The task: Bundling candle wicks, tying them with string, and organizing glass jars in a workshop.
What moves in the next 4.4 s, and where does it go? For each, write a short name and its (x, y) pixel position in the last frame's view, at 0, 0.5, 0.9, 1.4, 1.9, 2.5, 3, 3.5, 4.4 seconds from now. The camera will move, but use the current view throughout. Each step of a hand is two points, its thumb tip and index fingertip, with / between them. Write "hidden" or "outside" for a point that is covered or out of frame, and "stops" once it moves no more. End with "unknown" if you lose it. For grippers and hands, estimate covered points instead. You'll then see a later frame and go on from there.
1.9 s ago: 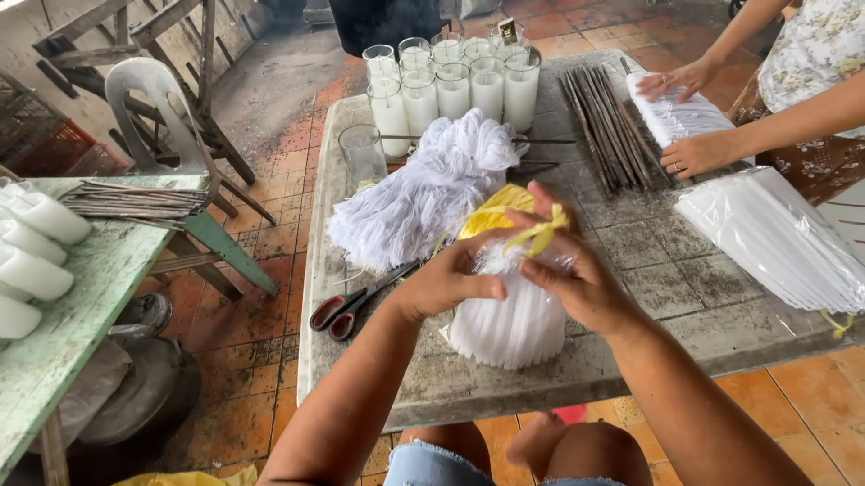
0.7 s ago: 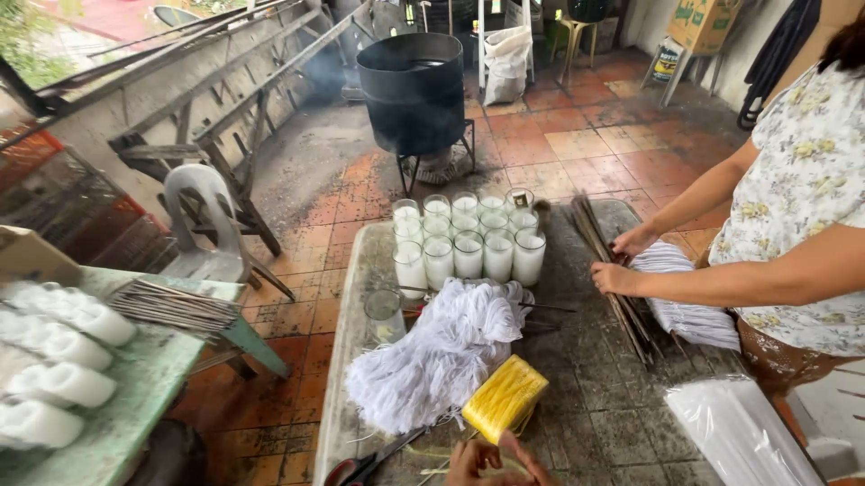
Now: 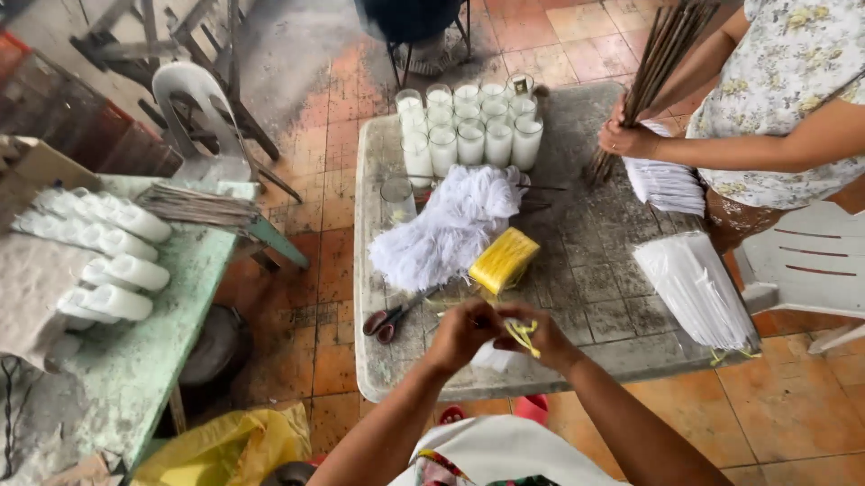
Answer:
clear bag of white candles with yellow tie: (499, 346) (489, 346) (489, 346) (489, 340) (501, 340) (508, 353) (505, 350) (492, 346) (489, 323)
short piece of yellow string: hidden hidden (456, 285) (456, 285) (456, 285) (456, 285) (456, 285) (456, 285) (460, 267)
left hand: (504, 328)/(502, 322) (489, 329)/(489, 312) (503, 365)/(500, 295) (503, 354)/(506, 324) (519, 357)/(495, 335) (529, 342)/(518, 335) (518, 360)/(506, 336) (438, 320)/(433, 321) (470, 272)/(468, 276)
right hand: (492, 346)/(490, 311) (473, 339)/(478, 311) (467, 351)/(460, 344) (498, 337)/(499, 331) (508, 334)/(501, 335) (484, 371)/(476, 322) (469, 353)/(463, 342) (508, 343)/(509, 356) (499, 316)/(507, 331)

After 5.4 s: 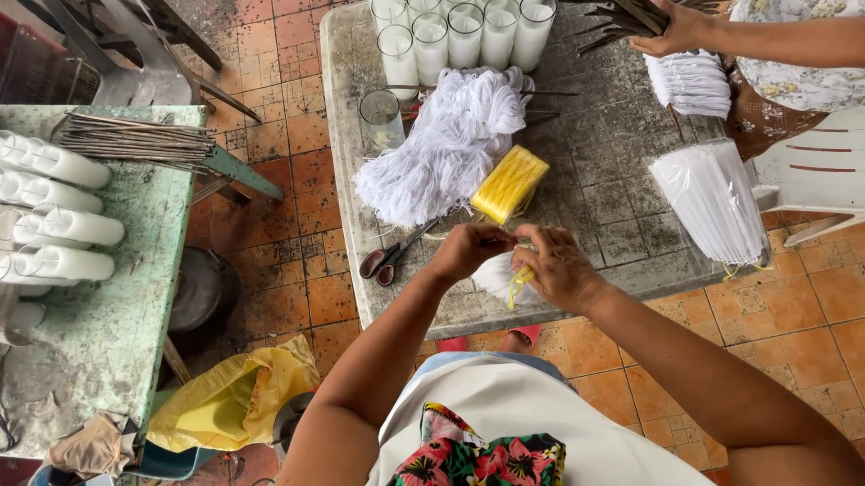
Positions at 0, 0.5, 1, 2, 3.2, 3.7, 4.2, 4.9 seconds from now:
clear bag of white candles with yellow tie: (500, 275) (499, 277) (514, 283) (537, 293) (526, 281) (521, 289) (519, 285) (517, 278)
short piece of yellow string: (514, 244) (508, 257) (496, 286) (553, 287) (546, 280) (528, 298) (556, 253) (522, 247)
left hand: (515, 246)/(515, 241) (506, 254)/(502, 251) (482, 277)/(483, 281) (530, 297)/(533, 297) (532, 293)/(538, 316) (640, 354)/(634, 331) (516, 261)/(520, 258) (519, 247)/(517, 250)
right hand: (520, 269)/(521, 261) (516, 277)/(524, 271) (520, 264)/(522, 259) (511, 276)/(519, 262) (506, 246)/(518, 240) (497, 280)/(502, 267) (494, 302)/(495, 298) (494, 220)/(520, 227)

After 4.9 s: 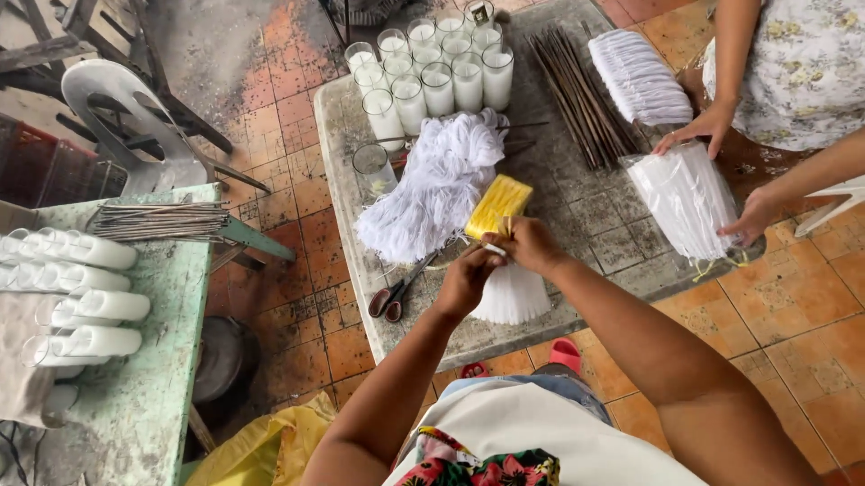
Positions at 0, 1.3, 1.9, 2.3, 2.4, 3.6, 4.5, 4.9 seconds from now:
clear bag of white candles with yellow tie: (510, 289) (510, 263) (512, 267) (511, 267) (511, 268) (510, 278) (512, 264) (512, 262)
short piece of yellow string: (492, 247) (495, 201) (495, 211) (495, 211) (497, 212) (503, 226) (501, 209) (506, 204)
left hand: (504, 258)/(504, 262) (498, 197)/(493, 202) (489, 219)/(499, 215) (494, 210)/(494, 208) (495, 213)/(488, 212) (483, 230)/(480, 232) (502, 212)/(496, 206) (508, 204)/(506, 210)
right hand: (480, 239)/(506, 242) (499, 199)/(504, 200) (500, 210)/(499, 193) (505, 214)/(502, 170) (506, 213)/(503, 169) (523, 219)/(525, 219) (505, 209)/(505, 197) (506, 209)/(514, 167)

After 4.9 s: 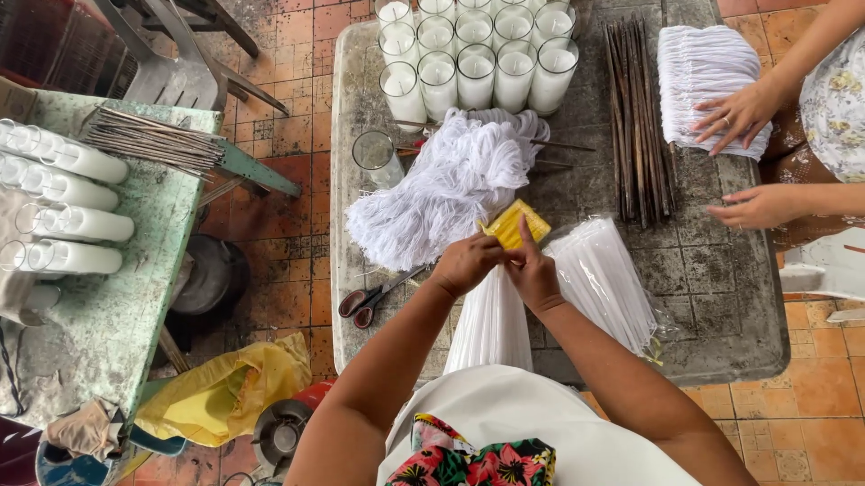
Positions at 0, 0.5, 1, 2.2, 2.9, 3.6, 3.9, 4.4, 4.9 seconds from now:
clear bag of white candles with yellow tie: (491, 323) (491, 328) (485, 326) (458, 333) (469, 336) (433, 318) (421, 320) (476, 307) (530, 314)
scissors with red and black handles: (372, 300) (372, 300) (372, 300) (394, 310) (492, 293) (406, 301) (397, 296) stops
short piece of yellow string: (506, 255) (502, 259) (501, 265) (496, 266) (502, 266) (481, 264) (480, 264) (489, 256) (505, 261)
left hand: (506, 258)/(502, 262) (502, 264)/(502, 263) (473, 257)/(472, 257) (384, 331)/(390, 310) (488, 313)/(500, 306) (392, 319)/(394, 292) (481, 290)/(481, 282) (368, 151)/(367, 146) (432, 163)/(428, 148)
right hand: (506, 256)/(527, 216) (507, 260)/(513, 231) (528, 265)/(533, 264) (517, 266)/(515, 268) (518, 265)/(517, 267) (492, 282)/(495, 284) (484, 285)/(486, 287) (490, 334)/(518, 309) (491, 339)/(515, 309)

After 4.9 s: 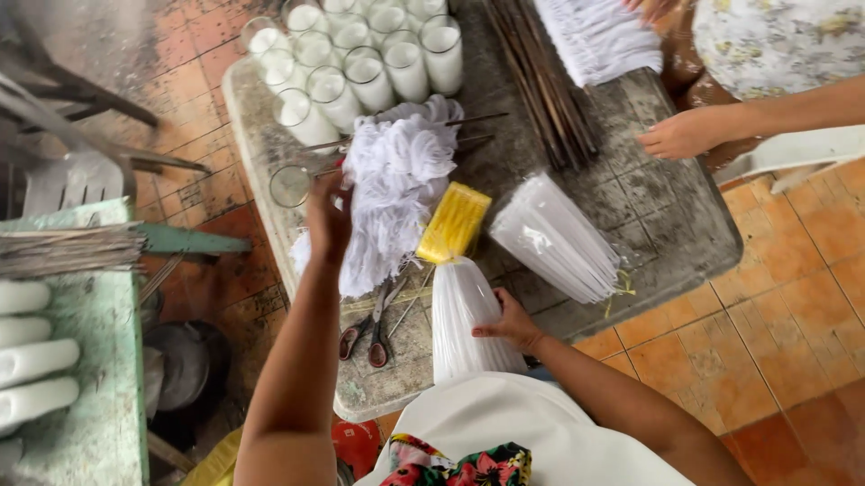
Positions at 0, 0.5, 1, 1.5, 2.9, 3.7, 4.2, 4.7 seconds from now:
clear bag of white candles with yellow tie: (468, 324) (732, 291) (744, 263) (671, 252) outside outside outside hidden
loosely wrapped clear bag of white candles: (556, 238) (556, 238) (557, 237) (572, 323) (449, 315) (448, 325) (452, 335) (452, 360)
short piece of yellow string: (453, 258) (791, 244) (799, 245) (737, 252) (681, 286) (681, 286) (681, 286) hidden
left hand: (349, 186)/(340, 173) (588, 290)/(612, 261) (582, 280)/(581, 276) (564, 310)/(565, 307) (458, 376)/(429, 291) (429, 332)/(422, 317) (456, 337)/(454, 330) (463, 365)/(462, 366)
right hand: (471, 333)/(485, 295) (719, 306)/(741, 291) (737, 265)/(714, 270) (651, 251)/(640, 268) (462, 369)/(473, 289) (444, 357)/(467, 311) (451, 364)/(463, 307) (466, 346)/(447, 325)

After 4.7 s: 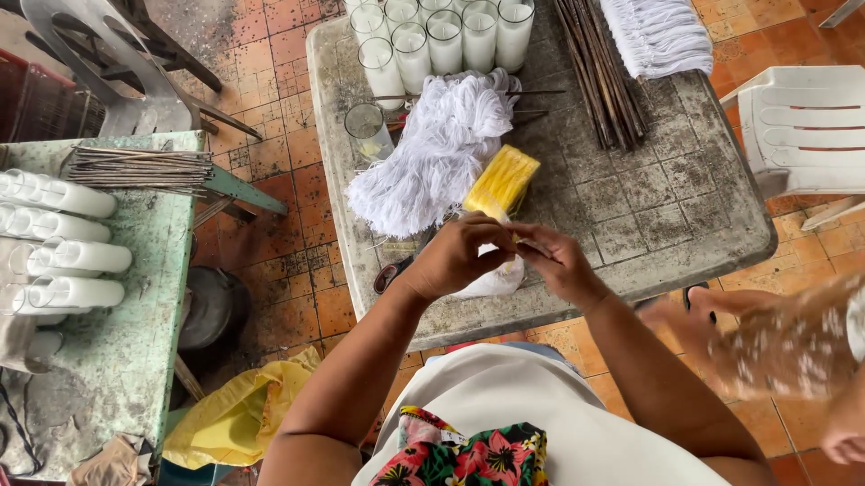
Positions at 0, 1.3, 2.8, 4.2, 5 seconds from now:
left hand: (513, 253)/(512, 254) (487, 265)/(483, 269) (479, 298)/(467, 300) (447, 290)/(443, 291) (442, 269)/(439, 265)
right hand: (513, 250)/(498, 228) (485, 258)/(478, 247) (455, 314)/(443, 300) (520, 252)/(522, 249) (564, 248)/(570, 251)

